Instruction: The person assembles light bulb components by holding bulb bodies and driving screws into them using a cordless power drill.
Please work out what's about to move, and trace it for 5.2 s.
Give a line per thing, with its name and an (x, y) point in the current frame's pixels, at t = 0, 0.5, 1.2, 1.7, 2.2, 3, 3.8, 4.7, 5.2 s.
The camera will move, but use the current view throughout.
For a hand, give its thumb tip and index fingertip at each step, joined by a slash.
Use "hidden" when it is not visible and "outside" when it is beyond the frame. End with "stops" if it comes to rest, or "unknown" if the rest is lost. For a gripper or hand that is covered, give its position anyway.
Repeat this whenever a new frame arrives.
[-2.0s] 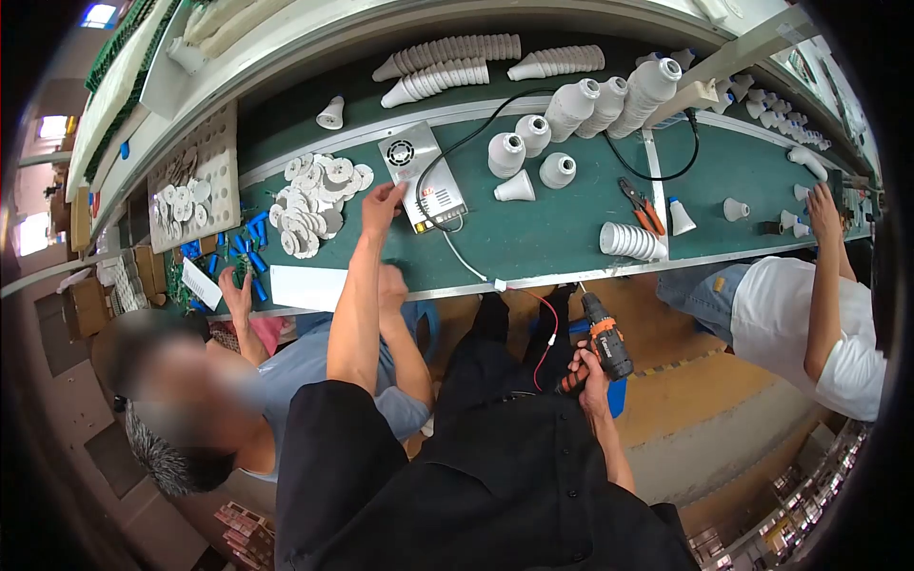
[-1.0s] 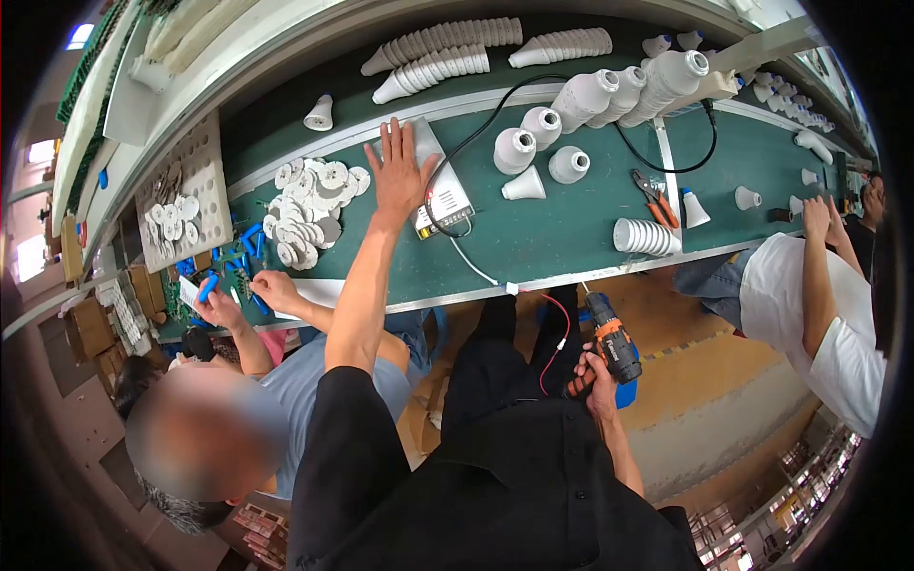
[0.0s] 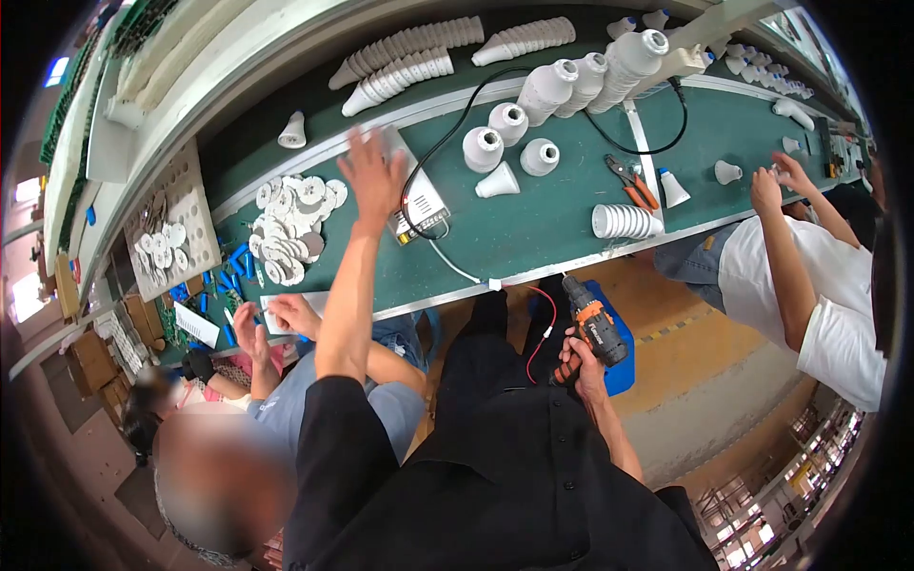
black and orange cordless drill: (596, 323) (594, 321) (622, 315) (647, 318) (656, 315) (672, 311) (684, 307) (711, 321) (711, 329)
silver power supply with cables: (408, 187) (402, 182) (443, 213) (459, 215) (475, 199) (532, 118) (682, 185) (757, 157) (701, 128)
left hand: (404, 155)/(367, 129) (430, 181)/(358, 171) (463, 215)/(390, 206) (480, 216)/(406, 205) (496, 202)/(394, 186) (550, 126)/(441, 92) (692, 214)/(596, 137) (768, 164)/(729, 106) (715, 135)/(680, 97)
right hand: (573, 340)/(569, 332) (571, 341)/(568, 333) (604, 334)/(600, 326) (633, 339)/(631, 327) (640, 339)/(637, 328) (657, 336)/(656, 325) (672, 329)/(669, 320) (700, 331)/(696, 322) (698, 336)/(699, 333)

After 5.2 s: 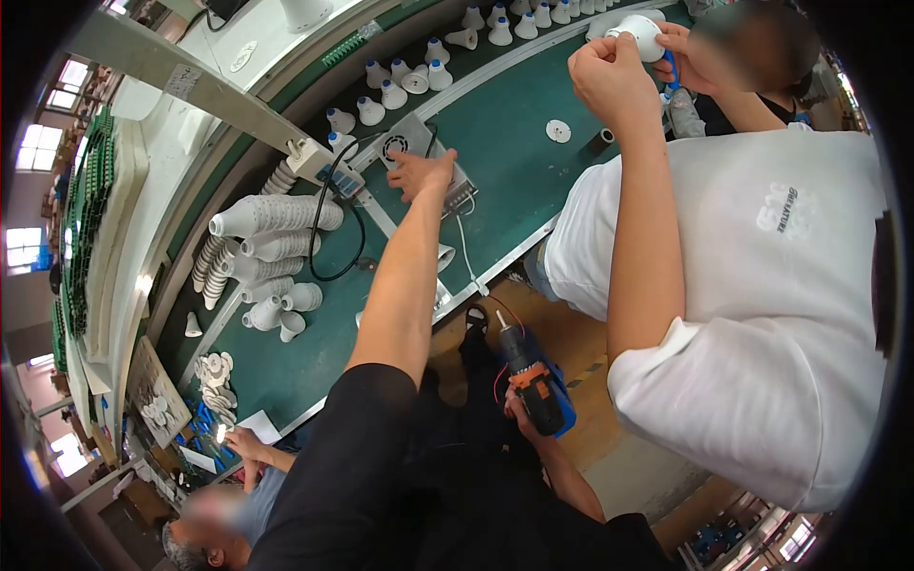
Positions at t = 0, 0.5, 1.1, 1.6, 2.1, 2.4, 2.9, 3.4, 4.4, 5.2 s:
black and orange cordless drill: (531, 381) (525, 381) (518, 368) (495, 388) (479, 373) (473, 365) (480, 330) (475, 361) (453, 379) (440, 385)
white plastic bulb body: (366, 325) (366, 325) (366, 325) (366, 325) (358, 317) (315, 336) (347, 376) (365, 370) (315, 352) (306, 349)
left hand: (453, 156)/(388, 155) (450, 167)/(390, 169) (392, 328)/(346, 326) (349, 326)/(337, 320) (357, 321)/(364, 321) (307, 337)/(307, 339) (338, 385)/(328, 328) (320, 342)/(370, 319) (274, 343)/(311, 315) (266, 350)/(298, 311)
right hand: (508, 397)/(509, 393) (505, 399)/(505, 396) (502, 392)/(505, 394) (482, 407)/(486, 401) (467, 401)/(469, 393) (466, 387)/(470, 382) (473, 353)/(472, 344) (495, 362)/(486, 339) (459, 408)/(458, 392) (445, 411)/(442, 401)

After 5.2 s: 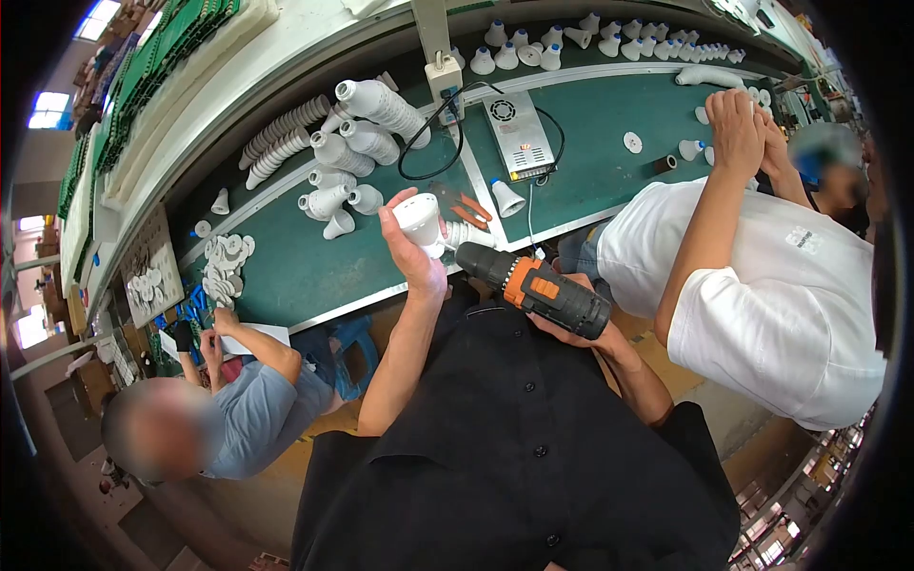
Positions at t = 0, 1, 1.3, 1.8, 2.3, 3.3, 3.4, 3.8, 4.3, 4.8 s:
black and orange cordless drill: (536, 288) (533, 291) (528, 292) (525, 296) (538, 286) (560, 266) (557, 266) (546, 271) (530, 287) (525, 291)
white plastic bulb body: (420, 223) (417, 228) (426, 235) (411, 238) (371, 240) (358, 245) stops
white plastic bulb body: (427, 233) (427, 233) (427, 233) (427, 233) (427, 233) (426, 234) (419, 228) (387, 235) stops
left hand: (375, 212)/(415, 190) (385, 226)/(410, 197) (390, 228)/(412, 200) (381, 236)/(404, 206) (379, 226)/(358, 226) (420, 241)/(426, 245) (411, 236)/(416, 240) (381, 235)/(380, 234) (384, 240)/(390, 211) (345, 234)/(386, 205)
right hand: (531, 313)/(533, 302) (527, 319)/(529, 307) (525, 319)/(526, 309) (521, 319)/(525, 312) (531, 314)/(530, 302) (541, 296)/(542, 297) (541, 297)/(540, 296) (536, 304)/(535, 295) (524, 320)/(525, 301) (523, 321)/(527, 304)

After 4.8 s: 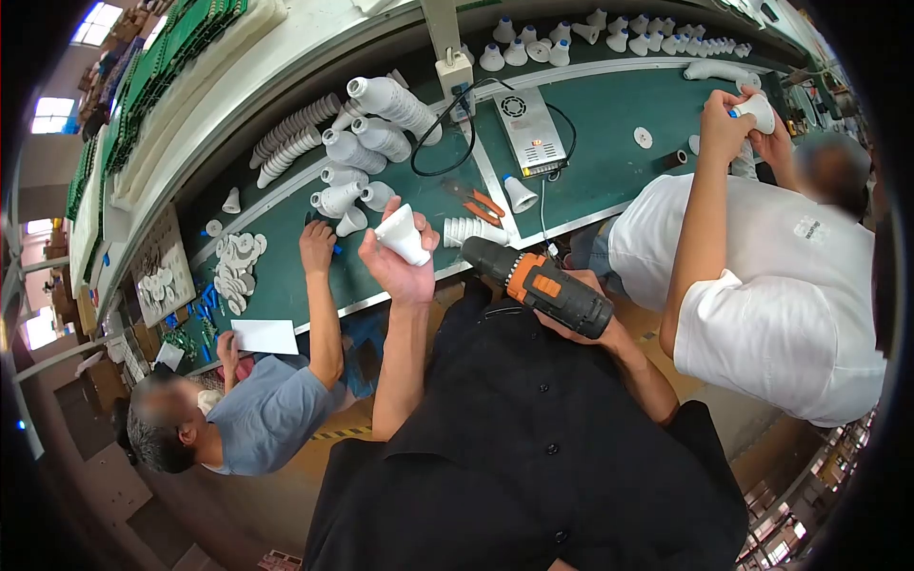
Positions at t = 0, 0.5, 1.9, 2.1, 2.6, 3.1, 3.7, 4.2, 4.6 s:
black and orange cordless drill: (540, 284) (532, 287) (520, 289) (519, 289) (517, 288) (513, 286) (506, 292) (522, 280) (542, 277)
white plastic bulb body: (403, 236) (420, 227) (405, 232) (402, 233) (401, 234) (405, 236) (391, 240) (359, 238) (375, 239)
left hand: (360, 229)/(401, 200) (387, 217)/(412, 194) (383, 233)/(407, 202) (383, 233)/(408, 202) (383, 232)/(409, 201) (391, 231)/(414, 201) (376, 236)/(403, 208) (386, 242)/(355, 227) (391, 242)/(377, 218)
right hand: (538, 314)/(542, 297) (535, 318)/(536, 293) (522, 323)/(524, 301) (522, 322)/(523, 301) (520, 319)/(520, 301) (514, 310)/(520, 302) (514, 323)/(515, 303) (518, 307)/(522, 298) (532, 308)/(535, 293)

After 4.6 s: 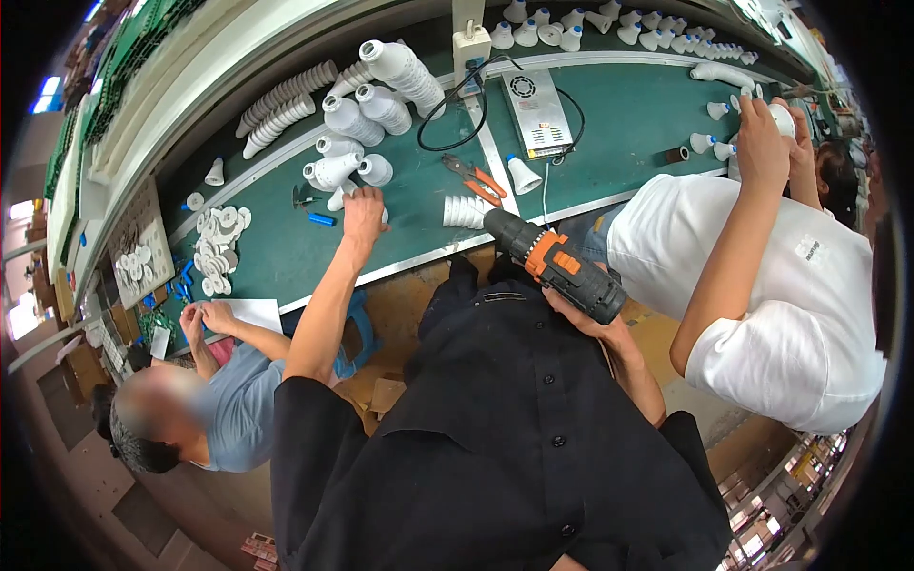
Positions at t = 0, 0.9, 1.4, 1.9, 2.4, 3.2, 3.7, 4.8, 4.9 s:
white plastic bulb body: (451, 211) (444, 204) (403, 187) (432, 198) (452, 196) stops
left hand: (387, 219)/(375, 193) (438, 206)/(434, 207) (401, 191)/(388, 196) (408, 202)/(410, 165) (392, 189)/(423, 161) (402, 185)/(439, 169) (400, 181)/(442, 171) (410, 178)/(447, 172) (411, 176)/(449, 171)
right hand: (546, 296)/(549, 280) (553, 291)/(556, 277) (553, 291)/(556, 274) (555, 290)/(558, 277) (561, 294)/(569, 277) (551, 308)/(553, 283) (548, 308)/(549, 283) stops

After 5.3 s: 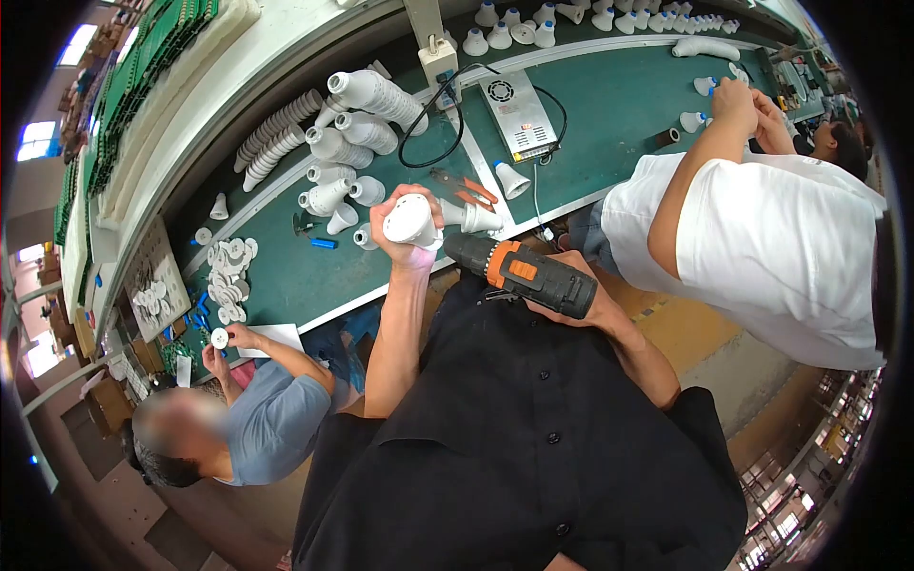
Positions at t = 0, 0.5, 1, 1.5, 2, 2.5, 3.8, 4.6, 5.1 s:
black and orange cordless drill: (521, 273) (519, 270) (517, 271) (518, 274) (528, 261) (552, 255) (536, 264) (524, 260) hidden
white plastic bulb body: (411, 221) (412, 221) (414, 223) (375, 236) (369, 236) (373, 234) (371, 237) hidden hidden
white plastic bulb body: (450, 213) (450, 213) (450, 213) (450, 213) (450, 213) (450, 213) (458, 199) (432, 174) hidden
left hand: (384, 201)/(421, 191) (386, 201)/(423, 191) (389, 201)/(422, 194) (351, 218)/(376, 208) (377, 217)/(362, 226) (379, 225)/(374, 230) (422, 214)/(416, 217) (383, 204)/(373, 205) unknown
right hand: (529, 305)/(526, 279) (526, 302)/(524, 279) (525, 301)/(525, 280) (527, 305)/(524, 282) (528, 291)/(529, 277) (541, 290)/(543, 273) (539, 302)/(541, 274) (528, 285)/(531, 264) unknown

